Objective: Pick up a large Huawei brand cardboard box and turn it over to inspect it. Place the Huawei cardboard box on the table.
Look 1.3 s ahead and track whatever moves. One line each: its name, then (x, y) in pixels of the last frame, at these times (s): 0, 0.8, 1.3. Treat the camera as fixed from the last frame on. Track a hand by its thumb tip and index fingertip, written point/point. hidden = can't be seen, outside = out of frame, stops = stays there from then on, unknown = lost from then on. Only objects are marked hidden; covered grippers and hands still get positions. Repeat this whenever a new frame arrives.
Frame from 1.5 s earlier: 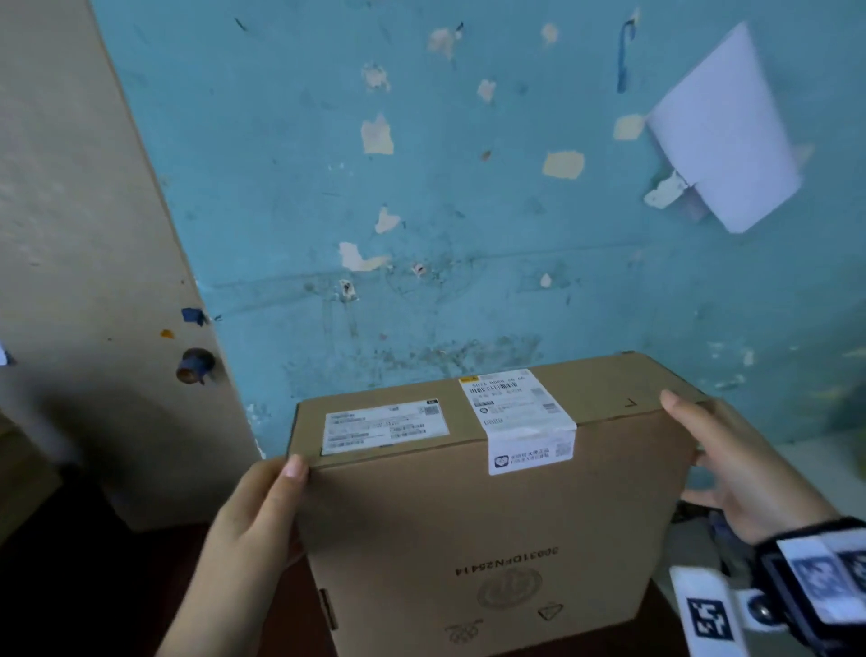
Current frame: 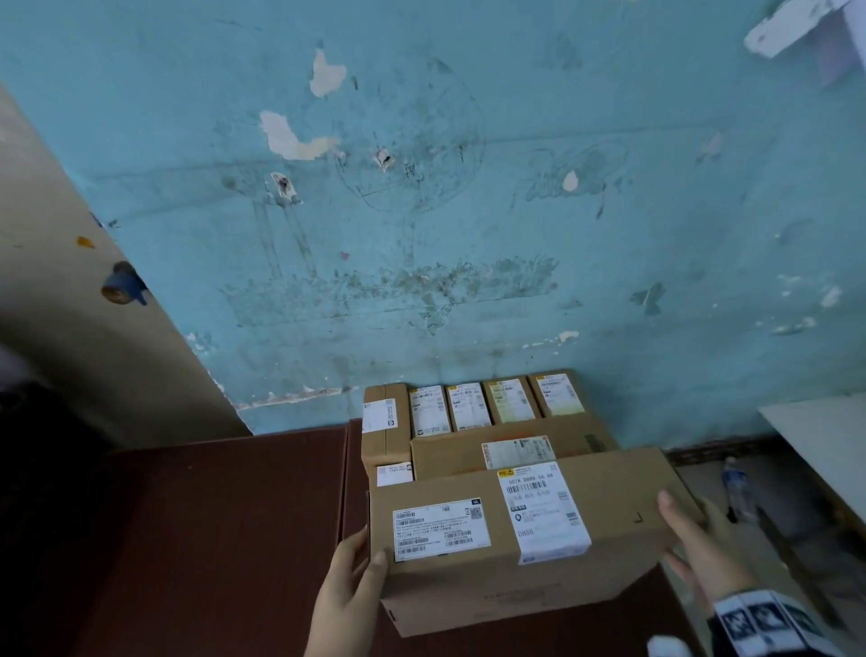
left hand: (383, 557)/(383, 529) (386, 532)/(382, 511) (382, 533)/(380, 508)

